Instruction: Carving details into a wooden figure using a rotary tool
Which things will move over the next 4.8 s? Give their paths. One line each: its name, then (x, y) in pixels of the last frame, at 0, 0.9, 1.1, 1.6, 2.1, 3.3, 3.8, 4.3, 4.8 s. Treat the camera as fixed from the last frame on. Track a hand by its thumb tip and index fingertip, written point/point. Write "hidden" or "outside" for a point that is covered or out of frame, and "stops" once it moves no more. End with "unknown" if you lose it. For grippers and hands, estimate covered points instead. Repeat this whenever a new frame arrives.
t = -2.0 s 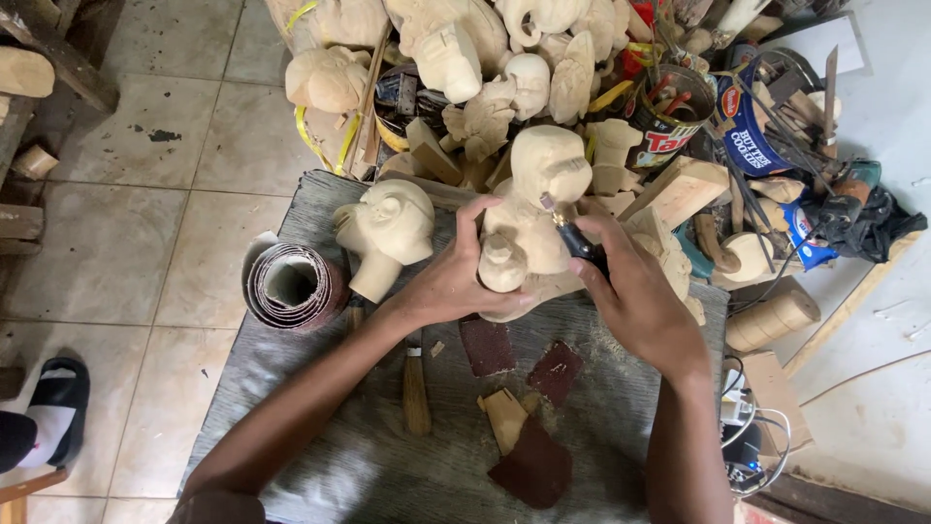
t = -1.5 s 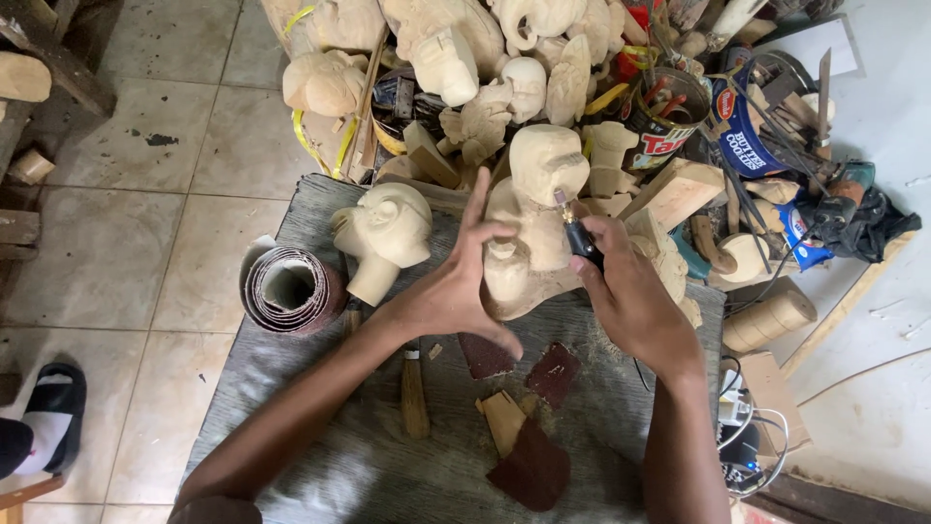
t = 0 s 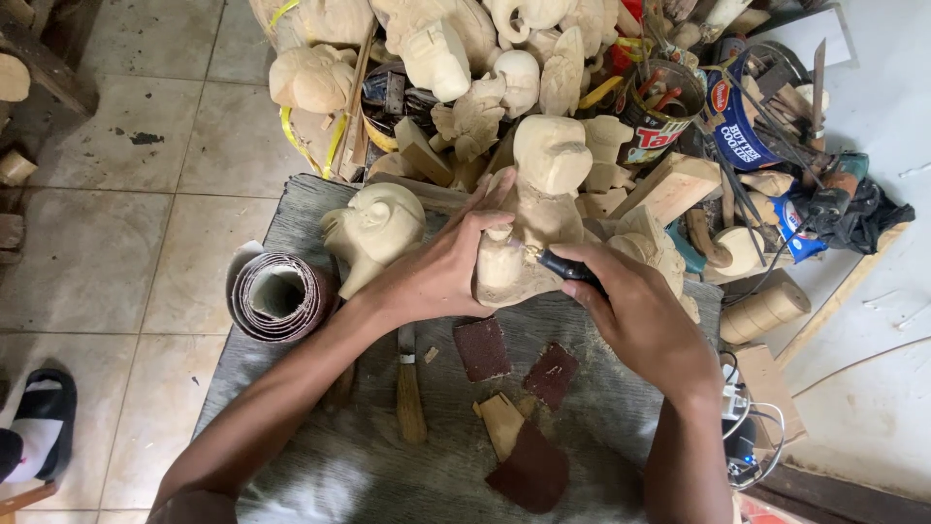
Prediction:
left hand: (496, 310)/(512, 217) (498, 312)/(518, 218) (498, 309)/(516, 217) (501, 311)/(513, 214) (504, 308)/(514, 215) (503, 312)/(520, 222) (502, 311)/(521, 221) (491, 304)/(520, 202) (498, 297)/(521, 193)
right hand: (565, 285)/(546, 246) (565, 287)/(555, 272) (571, 297)/(563, 285) (558, 294)/(551, 277) (554, 297)/(542, 279) (560, 290)/(541, 271) (570, 285)/(551, 269) (566, 279)/(550, 264) (557, 277)/(541, 262)

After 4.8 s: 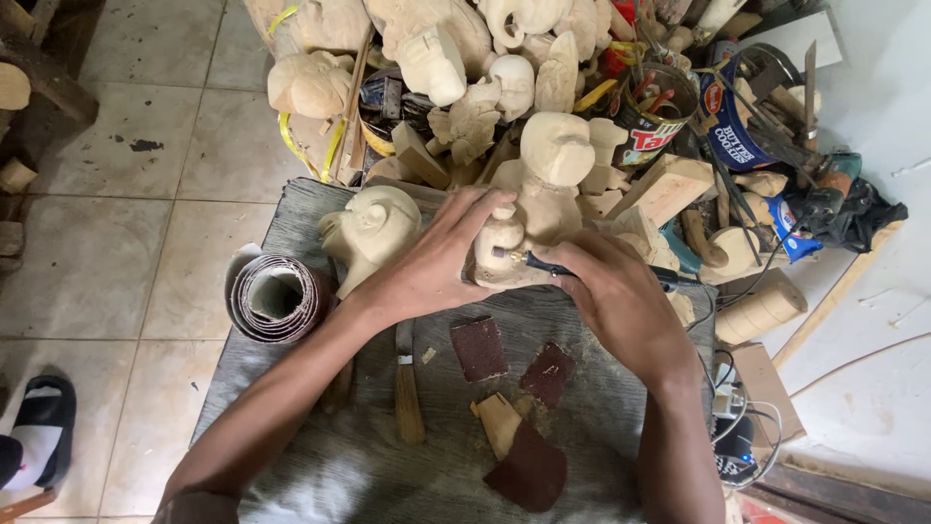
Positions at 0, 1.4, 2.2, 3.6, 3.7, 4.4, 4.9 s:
pale carved wooden figure on a base: (537, 215) (536, 240) (536, 238) (538, 242) stops
black rotary tool: (557, 266) (568, 275) (571, 267) (568, 280) (568, 283) (571, 274) (578, 268)
left hand: (492, 297)/(514, 194) (500, 318)/(516, 210) (504, 319)/(518, 213) (500, 317)/(516, 206) (501, 316)/(515, 203) (503, 317)/(518, 210) (501, 321)/(520, 215)
right hand: (550, 276)/(535, 261) (559, 283)/(544, 269) (561, 274)/(550, 259) (558, 289)/(550, 280) (559, 290)/(552, 287) (558, 283)/(551, 273) (568, 275)/(563, 259)

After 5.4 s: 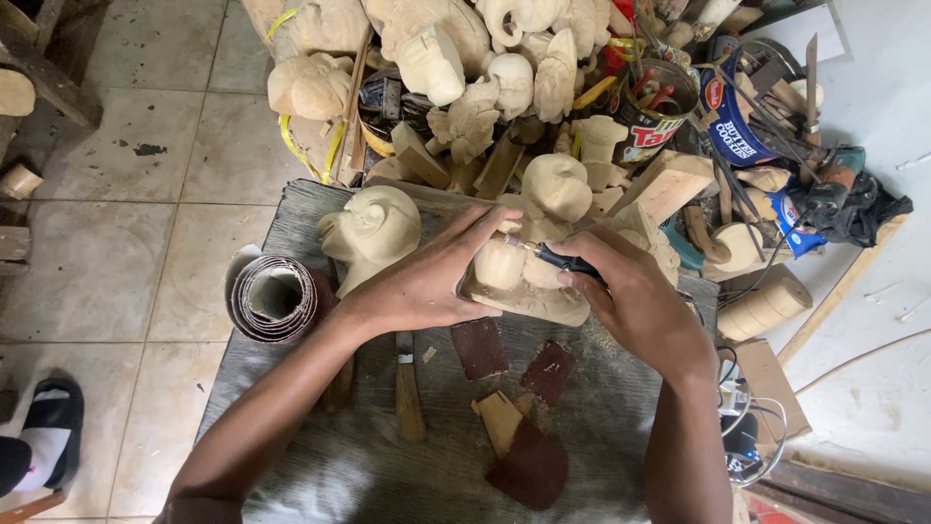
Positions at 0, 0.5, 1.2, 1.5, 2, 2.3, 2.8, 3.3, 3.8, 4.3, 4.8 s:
black rotary tool: (570, 262) (573, 261) (572, 262) (576, 270) (581, 267) (577, 267) (579, 269) (586, 274) (580, 269) (577, 270) (589, 262)
right hand: (561, 269)/(554, 256) (565, 268)/(557, 251) (561, 275)/(554, 259) (566, 280)/(559, 265) (572, 274)/(563, 257) (569, 277)/(560, 260) (568, 276)/(559, 260) (580, 284)/(567, 265) (568, 276)/(561, 262) (564, 277)/(558, 260) (580, 281)/(570, 251)

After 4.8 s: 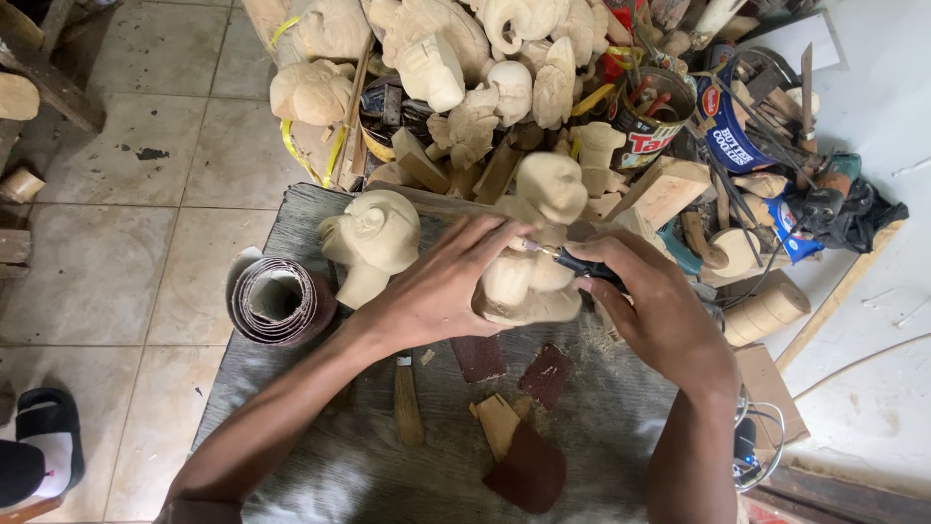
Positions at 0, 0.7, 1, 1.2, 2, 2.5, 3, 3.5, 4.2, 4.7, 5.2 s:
right hand: (577, 283)/(567, 254) (574, 286)/(559, 263) (569, 279)/(552, 248) (570, 281)/(549, 248) (573, 283)/(551, 253) (575, 286)/(559, 260) stops

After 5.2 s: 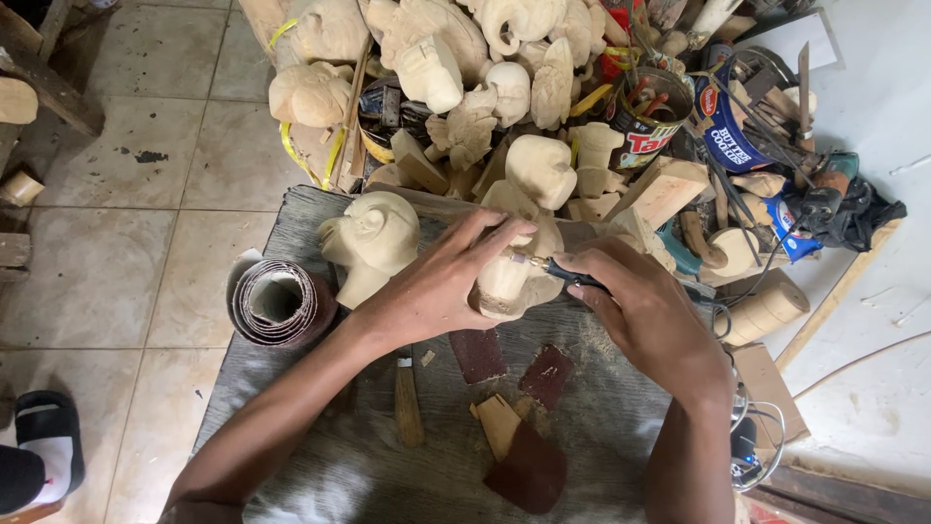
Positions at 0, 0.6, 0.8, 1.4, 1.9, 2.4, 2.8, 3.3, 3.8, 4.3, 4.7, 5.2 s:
right hand: (574, 290)/(558, 266) (575, 291)/(562, 271) (570, 292)/(560, 272) (566, 287)/(553, 262) (572, 286)/(561, 263) (584, 288)/(576, 261) (577, 283)/(567, 253) (573, 283)/(565, 258) (568, 281)/(559, 255) (572, 297)/(565, 272) stops

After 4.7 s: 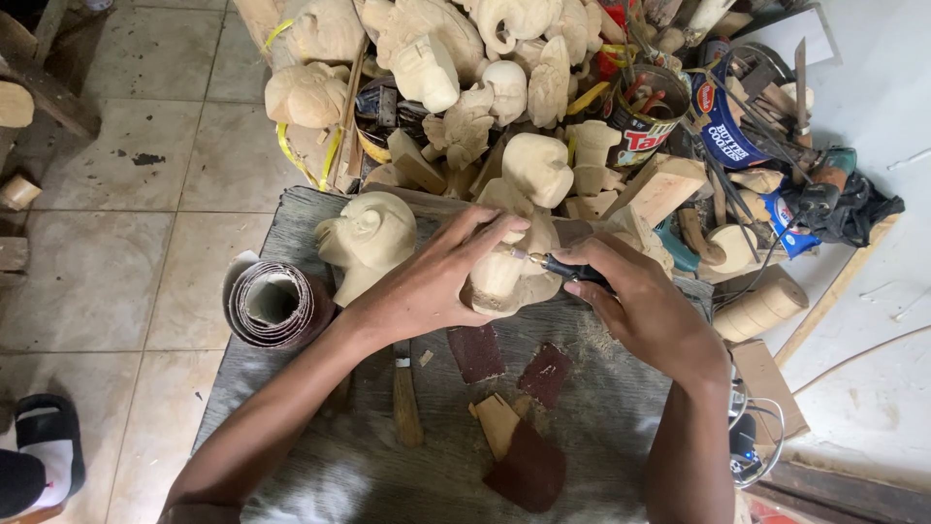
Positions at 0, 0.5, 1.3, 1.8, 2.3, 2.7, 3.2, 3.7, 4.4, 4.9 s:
pale carved wooden figure on a base: (518, 230) (517, 230) (508, 249) (502, 248) (499, 247) (516, 248) (504, 246) stops
black rotary tool: (577, 271) (578, 271) (587, 276) (584, 274) (601, 275) (602, 293) (608, 289) (599, 305) (598, 310) (589, 306)
left hand: (493, 328)/(529, 218) (493, 328)/(527, 216) (511, 333)/(525, 209) (517, 326)/(526, 206) (500, 339)/(529, 228) (524, 343)/(563, 231) (507, 350)/(534, 230) (513, 349)/(544, 233) (508, 343)/(550, 236) (509, 342)/(549, 233)
right hand: (569, 285)/(560, 263) (568, 290)/(558, 267) (577, 293)/(564, 254) (577, 288)/(561, 247) (589, 291)/(578, 246) (591, 311)/(576, 277) (595, 309)/(579, 275) (587, 325)/(566, 291) (589, 327)/(568, 299) (583, 321)/(565, 300)

